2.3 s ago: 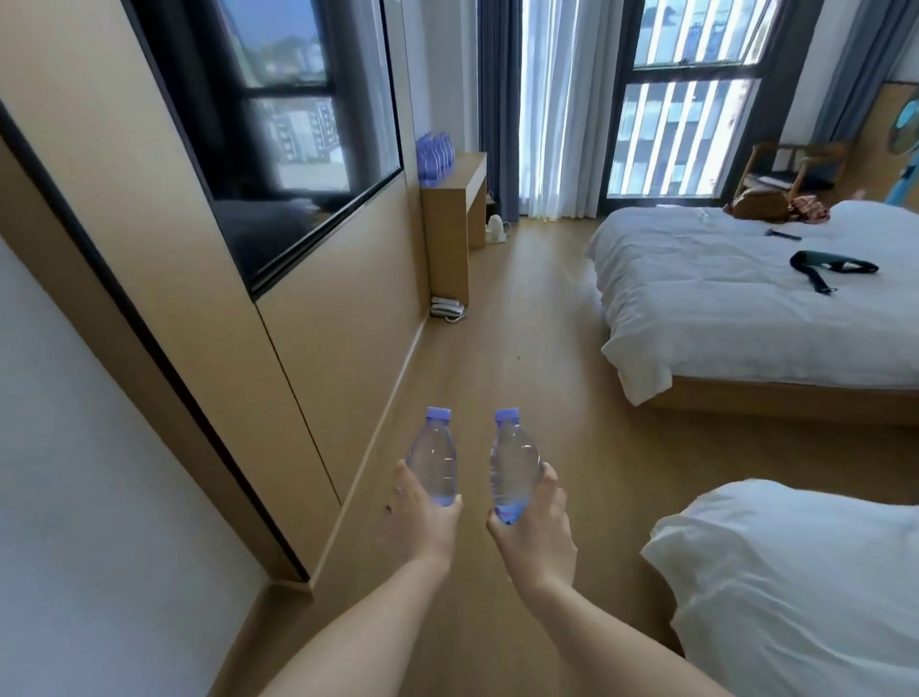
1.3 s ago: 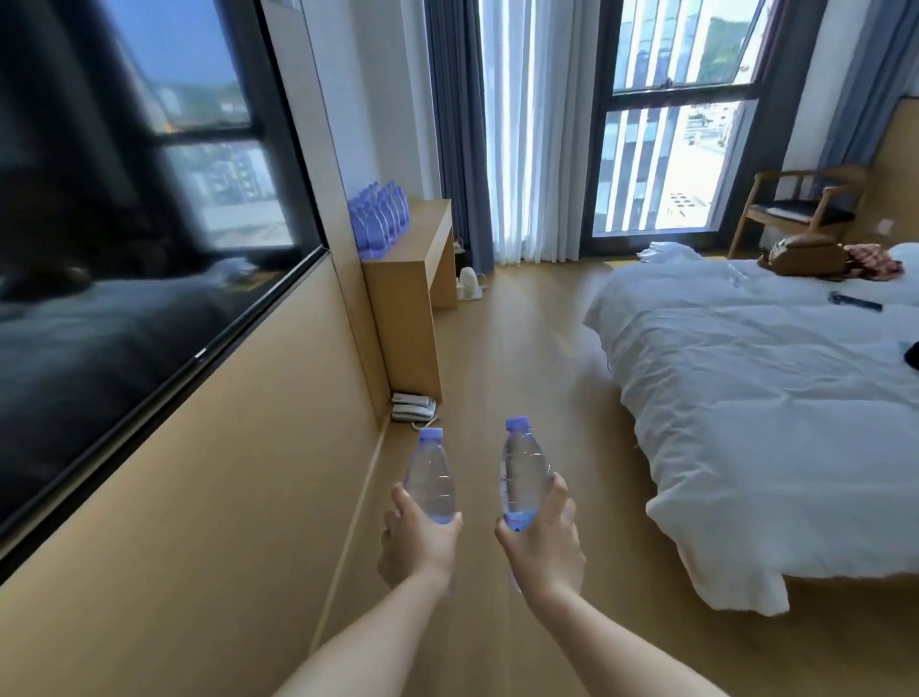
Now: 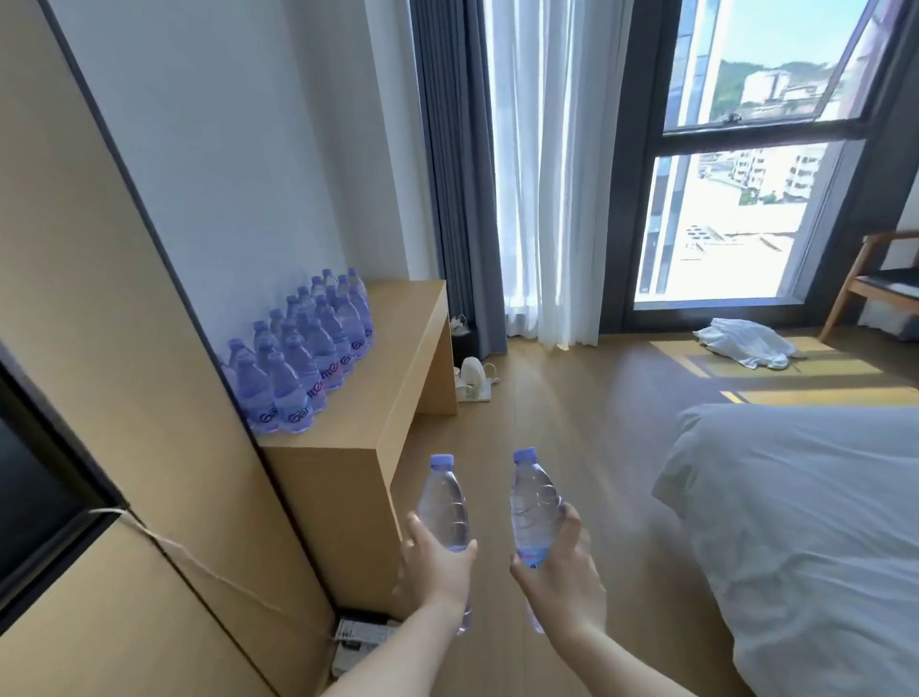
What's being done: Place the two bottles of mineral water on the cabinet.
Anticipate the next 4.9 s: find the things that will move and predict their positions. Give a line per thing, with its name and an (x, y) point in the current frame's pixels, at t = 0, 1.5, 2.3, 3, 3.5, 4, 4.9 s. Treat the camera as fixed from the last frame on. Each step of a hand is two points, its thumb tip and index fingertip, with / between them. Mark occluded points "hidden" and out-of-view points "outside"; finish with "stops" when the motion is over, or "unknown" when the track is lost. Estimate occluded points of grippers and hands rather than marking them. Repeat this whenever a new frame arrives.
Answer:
clear water bottle with blue cap: (445, 532) (408, 297) (375, 302) stops
clear water bottle with blue cap: (537, 532) (436, 284) (391, 288) (385, 293) stops
left hand: (471, 530)/(411, 510) (417, 298)/(399, 303) (387, 302)/(367, 304) (391, 302)/(374, 300) (386, 304)/(375, 293) (384, 308)/(371, 305) (404, 334)/(398, 338)
right hand: (517, 548)/(564, 499) (432, 294)/(440, 280) (397, 298)/(388, 296) (391, 307)/(379, 300) (385, 311)/(378, 312) (389, 312)/(377, 313) (403, 322)/(405, 318)

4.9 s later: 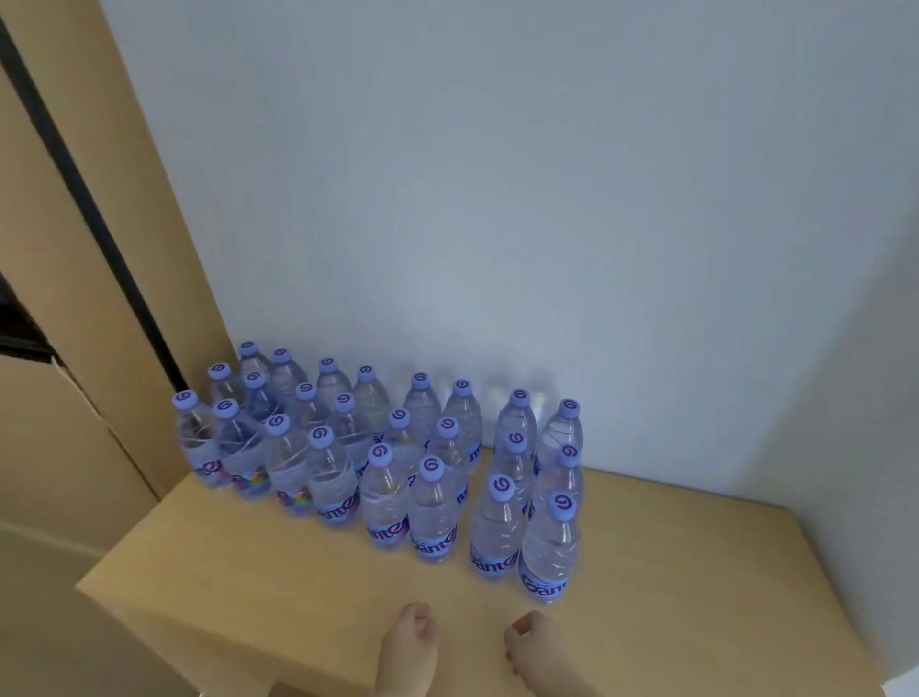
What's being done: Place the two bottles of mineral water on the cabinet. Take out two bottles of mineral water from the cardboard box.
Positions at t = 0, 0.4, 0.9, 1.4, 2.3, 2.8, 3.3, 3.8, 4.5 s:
left hand: (426, 639)/(429, 622) (238, 691)/outside outside outside outside outside outside outside outside
right hand: (506, 637)/(511, 639) (342, 644)/(347, 652) outside outside outside outside outside outside outside

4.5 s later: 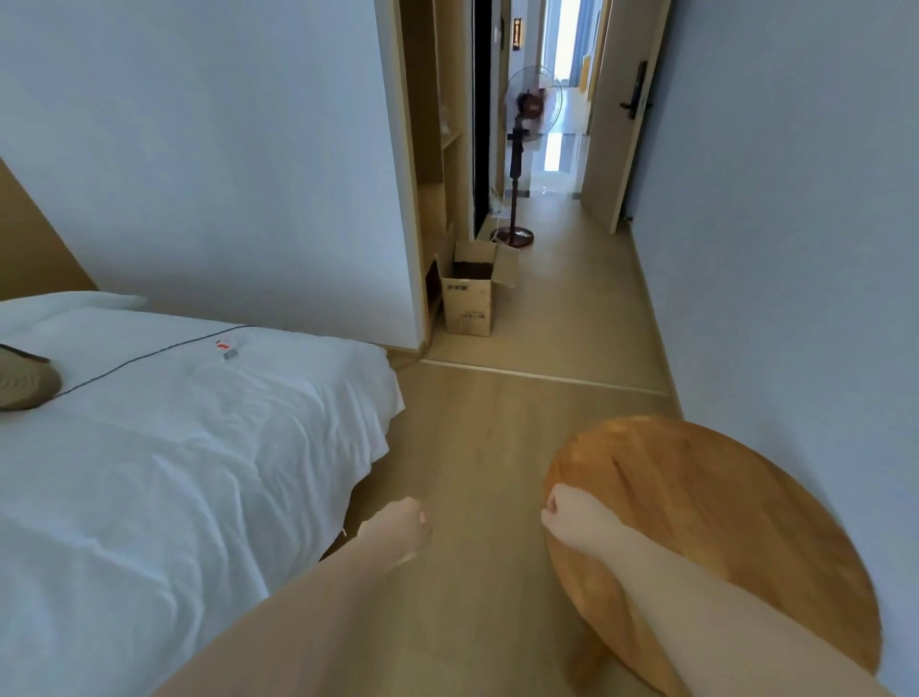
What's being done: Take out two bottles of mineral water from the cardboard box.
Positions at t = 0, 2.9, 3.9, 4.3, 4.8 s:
left hand: (414, 518)/(417, 524) (508, 196)/(506, 201) (478, 234)/(479, 239) (473, 267)/(471, 271) (470, 279)/(466, 285)
right hand: (543, 507)/(550, 510) (536, 187)/(539, 183) (485, 227)/(487, 228) (479, 265)/(476, 271) (476, 284)/(472, 288)

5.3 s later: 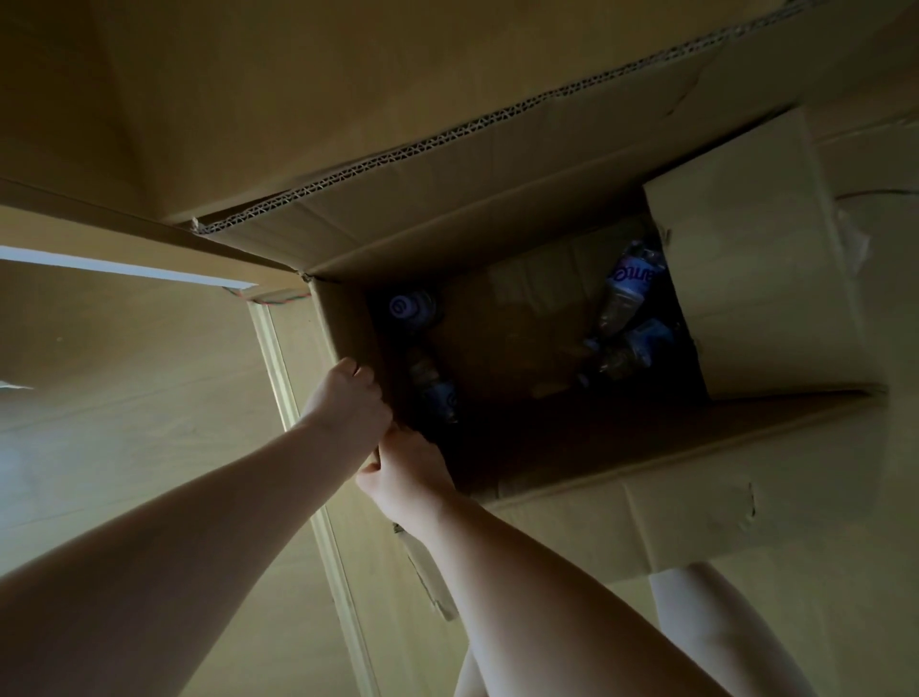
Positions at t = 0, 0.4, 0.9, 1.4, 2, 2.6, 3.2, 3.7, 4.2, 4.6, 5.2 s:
water bottle with colorful label: (412, 308) (412, 308) (412, 308) (399, 313) (422, 304) (464, 289) (508, 330) (511, 358) (534, 348) (512, 352) (520, 353)
water bottle with colorful label: (632, 352) (632, 352) (632, 352) (632, 352) (632, 352) (632, 352) (632, 352) (632, 352) (632, 352) (647, 340) (580, 350)
cardboard box side flap: (355, 359) (363, 374) (384, 373) (362, 366) (364, 370) (398, 375) stops
left hand: (378, 409)/(378, 403) (392, 426)/(392, 400) (413, 414)/(410, 382) (413, 396)/(407, 368) (424, 407)/(417, 355) (507, 324)/(462, 261) (520, 290)/(511, 296) (548, 335)/(486, 336) (563, 340)/(507, 334) (535, 350)/(496, 338) (543, 350)/(500, 338)
right hand: (372, 459)/(379, 443) (372, 466)/(389, 428) (462, 353)/(460, 337) (425, 332)/(394, 297) (441, 332)/(420, 307) (440, 279)/(418, 219) (507, 417)/(509, 290) (501, 417)/(509, 341) (611, 368)/(589, 352) (588, 377)/(575, 368) (559, 353)/(549, 331)

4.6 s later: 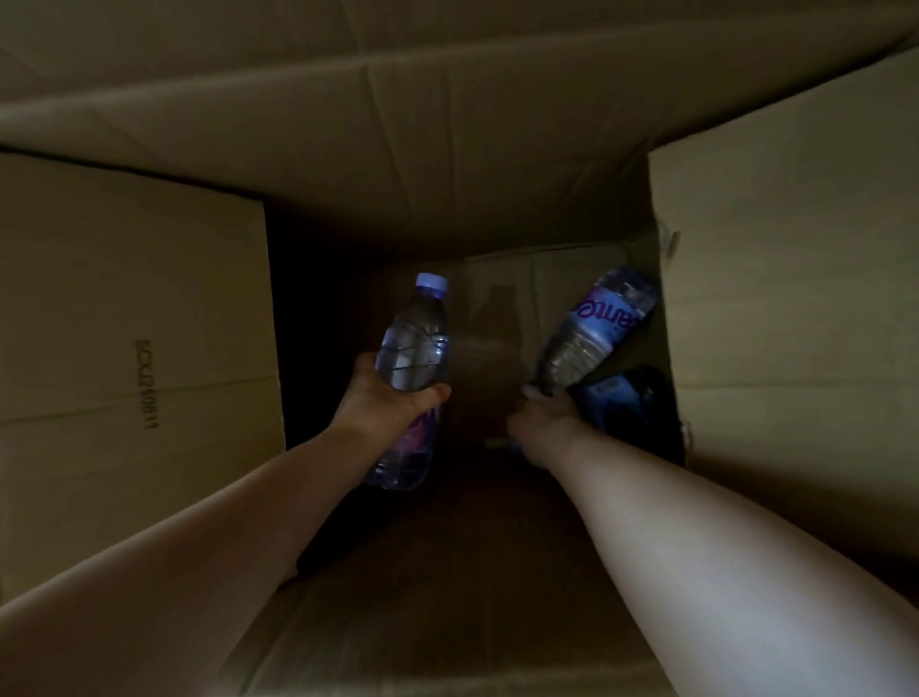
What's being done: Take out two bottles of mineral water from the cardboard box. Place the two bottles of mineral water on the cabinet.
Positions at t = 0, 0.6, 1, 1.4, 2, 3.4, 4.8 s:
water bottle with colorful label: (411, 384) (406, 389) (257, 361) hidden hidden hidden hidden
water bottle with colorful label: (610, 405) (513, 402) (431, 451) hidden hidden hidden hidden
left hand: (448, 388)/(401, 359) (449, 391)/(390, 358) (358, 355)/(274, 318) unknown
right hand: (522, 440)/(509, 422) (479, 400)/(475, 365) (417, 354)/(431, 314) unknown

